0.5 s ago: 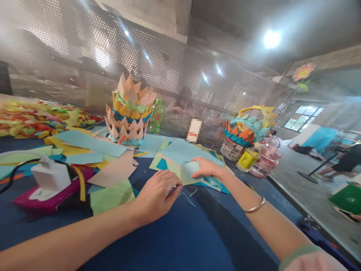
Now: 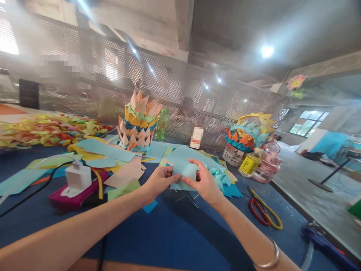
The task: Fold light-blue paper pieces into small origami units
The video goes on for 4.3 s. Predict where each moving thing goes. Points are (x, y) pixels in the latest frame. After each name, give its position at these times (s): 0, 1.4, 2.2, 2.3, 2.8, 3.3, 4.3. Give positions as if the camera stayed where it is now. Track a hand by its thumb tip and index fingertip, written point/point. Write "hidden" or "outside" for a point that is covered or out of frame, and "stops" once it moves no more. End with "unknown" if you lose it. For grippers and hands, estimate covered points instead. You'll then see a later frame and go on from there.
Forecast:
left hand: (185, 174)/(183, 176) (187, 182)/(186, 182) (187, 183)/(186, 183) (188, 183)/(186, 184) (187, 185)/(185, 184) (186, 186)/(183, 184) (182, 177)/(175, 179)
right hand: (187, 176)/(191, 161) (190, 177)/(195, 186) (186, 182)/(190, 187) stops

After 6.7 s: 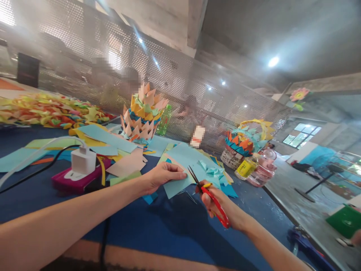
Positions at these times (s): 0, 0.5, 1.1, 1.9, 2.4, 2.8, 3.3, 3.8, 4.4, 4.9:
light-blue paper piece: (178, 184) (176, 184) (176, 185) (176, 190) (175, 185) (175, 182) (175, 182) (185, 175) (187, 176) (183, 177)
red and yellow scissors: (220, 194) (205, 201) (205, 203) (206, 208) (238, 201) (254, 215) stops
left hand: (188, 175)/(186, 178) (187, 175)/(185, 176) (187, 176)/(185, 177) (188, 181)/(183, 182) (187, 175)/(184, 177) (187, 171)/(184, 175) (185, 171)/(184, 176) (186, 167)/(187, 176) (189, 174)/(191, 177) (186, 179)/(185, 174)

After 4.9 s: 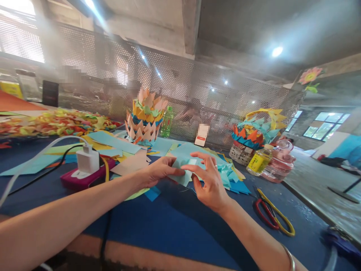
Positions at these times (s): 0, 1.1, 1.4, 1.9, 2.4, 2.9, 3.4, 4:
light-blue paper piece: (183, 171) (182, 164) (184, 165) (185, 164) (186, 164) (187, 165) (187, 164) (188, 162)
left hand: (186, 173)/(186, 169) (185, 177)/(187, 171) (185, 178)/(188, 173) (187, 178)/(189, 173) (186, 177)/(188, 173) (188, 179)/(187, 176) (186, 176)/(184, 170) (183, 167)/(180, 158)
right hand: (198, 174)/(184, 165) (190, 171)/(191, 172) (190, 171)/(193, 172) (189, 172)/(192, 172) (188, 172)/(197, 160) stops

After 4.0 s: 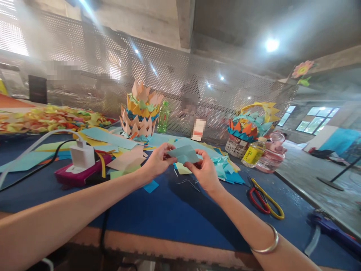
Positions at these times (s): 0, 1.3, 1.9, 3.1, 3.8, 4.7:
light-blue paper piece: (184, 154) (181, 161) (182, 152) (185, 154) stops
left hand: (179, 159)/(176, 151) (182, 158)/(178, 160) (184, 161)/(184, 159) (184, 164)/(184, 161) (185, 164)/(180, 169) (186, 164)/(181, 169)
right hand: (184, 163)/(192, 153) (185, 164)/(182, 161) (188, 161)/(188, 162) (186, 160)/(187, 165) stops

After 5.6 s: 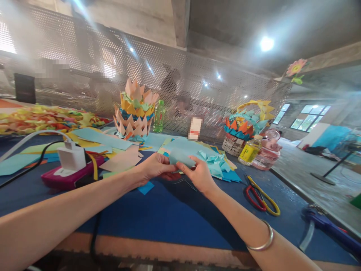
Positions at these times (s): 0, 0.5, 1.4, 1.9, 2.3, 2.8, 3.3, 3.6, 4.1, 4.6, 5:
left hand: (182, 168)/(179, 172) (183, 172)/(178, 178) (180, 160)/(176, 163) (177, 153)/(174, 156) (176, 153)/(173, 156) (176, 153)/(173, 157) (177, 153)/(174, 157) (179, 156)/(176, 158) (181, 163)/(179, 161) (179, 159)/(177, 158) (178, 159)/(178, 157)
right hand: (179, 164)/(182, 167) (182, 162)/(183, 165) (182, 162)/(182, 163) (194, 161)/(190, 148) (183, 164)/(176, 164) (181, 166)/(175, 165) (179, 165)/(180, 164) (181, 163)/(183, 164) (180, 165)/(183, 169) (175, 169)/(180, 169) (174, 169)/(175, 177)

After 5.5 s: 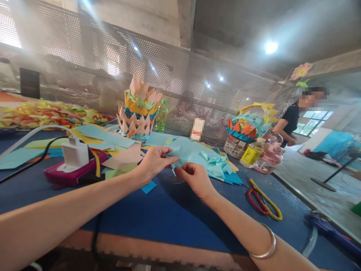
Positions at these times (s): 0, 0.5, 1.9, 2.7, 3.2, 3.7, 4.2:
left hand: (182, 159)/(180, 158) (181, 160)/(180, 158) (181, 161)/(180, 158) (179, 158)/(177, 154) (177, 153)/(175, 153) stops
right hand: (176, 169)/(179, 177) (180, 164)/(186, 171) (184, 163)/(183, 169) (186, 164)/(189, 151) (188, 167)/(178, 155) (188, 166)/(181, 151) (184, 168)/(174, 164)

